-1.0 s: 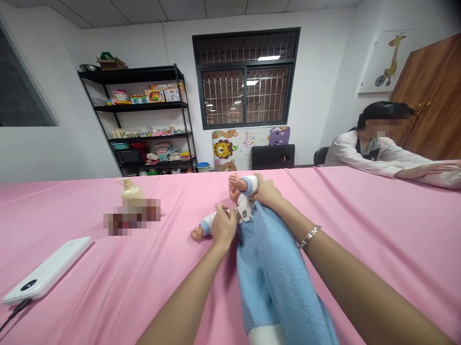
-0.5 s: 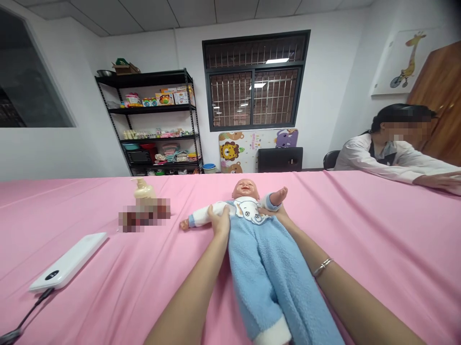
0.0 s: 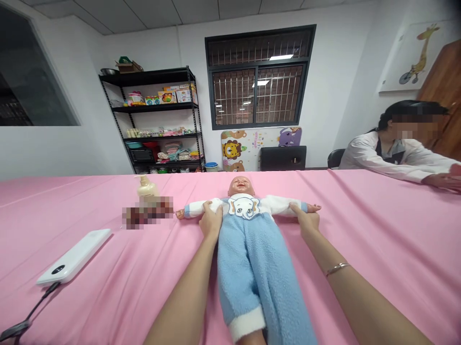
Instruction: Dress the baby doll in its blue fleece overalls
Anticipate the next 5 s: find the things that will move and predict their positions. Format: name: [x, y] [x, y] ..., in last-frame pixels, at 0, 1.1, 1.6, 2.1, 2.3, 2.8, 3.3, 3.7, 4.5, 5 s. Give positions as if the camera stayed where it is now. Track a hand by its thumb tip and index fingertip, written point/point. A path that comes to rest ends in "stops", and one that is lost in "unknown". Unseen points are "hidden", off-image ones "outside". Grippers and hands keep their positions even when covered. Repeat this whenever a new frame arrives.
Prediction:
left hand: [219, 207]/[212, 204] [225, 216]/[222, 221] [222, 208]/[224, 216] [222, 210]/[223, 218] [222, 210]/[222, 212] [220, 212]/[218, 212] [233, 208]/[238, 211] [225, 204]/[228, 206] [229, 208]/[230, 210] [226, 209]/[229, 210]

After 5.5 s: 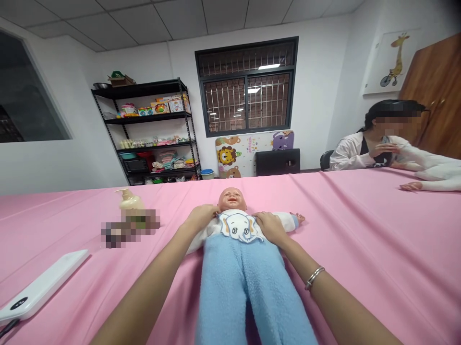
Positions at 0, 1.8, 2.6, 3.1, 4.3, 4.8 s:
left hand: [217, 216]/[221, 217] [214, 222]/[214, 225] [208, 227]/[200, 231] [194, 231]/[189, 236] [213, 244]/[205, 250] [210, 237]/[210, 244]

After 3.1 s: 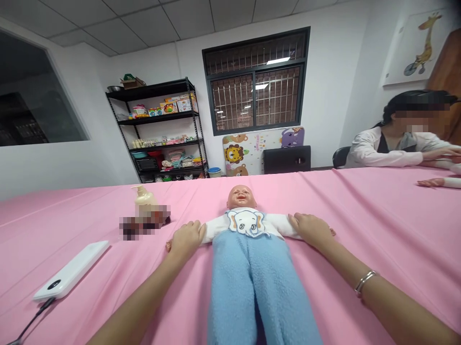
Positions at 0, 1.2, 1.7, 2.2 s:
left hand: [204, 227]/[198, 231] [222, 240]/[214, 245] [219, 233]/[219, 240] [221, 233]/[222, 231]
right hand: [293, 222]/[293, 221] [278, 228]/[278, 223] unknown

